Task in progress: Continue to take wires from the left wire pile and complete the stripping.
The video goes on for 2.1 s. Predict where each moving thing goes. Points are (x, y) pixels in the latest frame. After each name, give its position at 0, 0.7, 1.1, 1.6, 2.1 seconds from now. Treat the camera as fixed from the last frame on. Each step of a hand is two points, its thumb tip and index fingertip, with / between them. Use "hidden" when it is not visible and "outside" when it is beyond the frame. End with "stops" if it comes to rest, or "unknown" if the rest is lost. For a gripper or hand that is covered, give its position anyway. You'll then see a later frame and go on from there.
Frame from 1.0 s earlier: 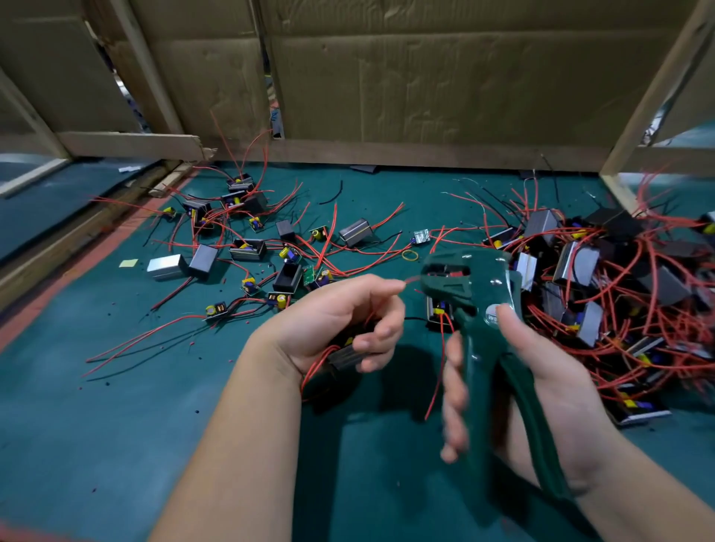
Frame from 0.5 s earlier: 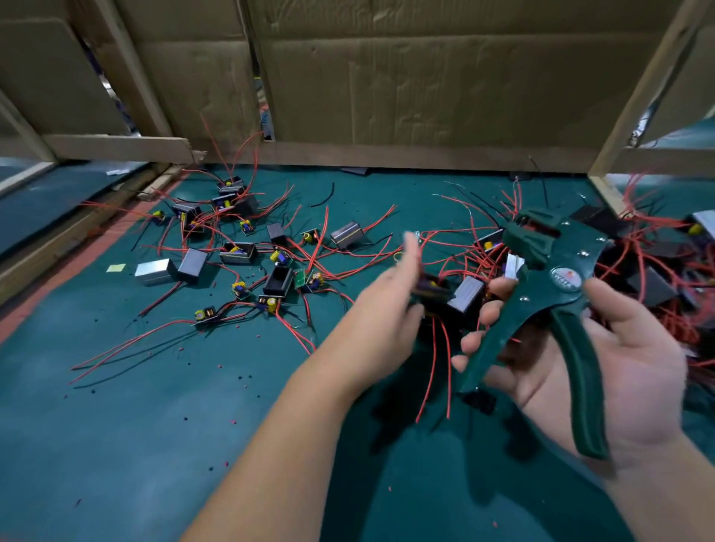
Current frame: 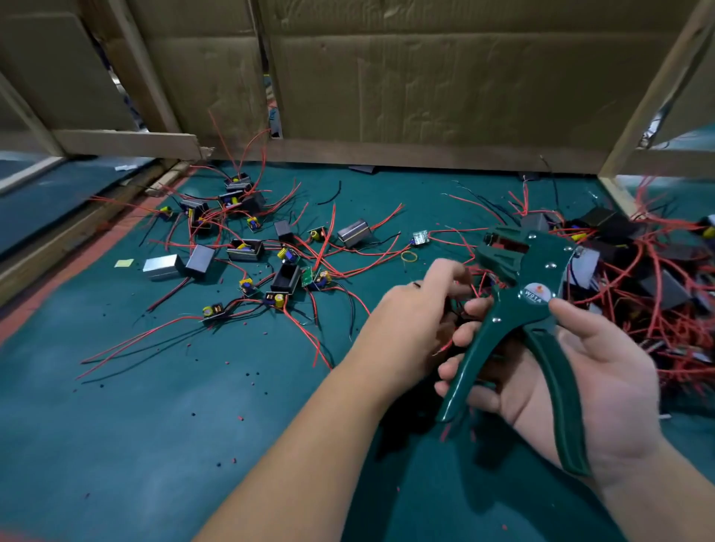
green wire stripper: (523, 307) (493, 313) (502, 307) (460, 341) (402, 358)
black open module with wires: (286, 278) (246, 284) stops
left hand: (452, 320)/(471, 276) (327, 276)/(302, 231) (393, 237)/(414, 250) (346, 248)/(397, 272) (337, 314)/(341, 320)
right hand: (554, 301)/(464, 308) (498, 322)/(434, 316) (536, 389)/(452, 298) (458, 399)/(435, 296) (401, 424)/(400, 353)

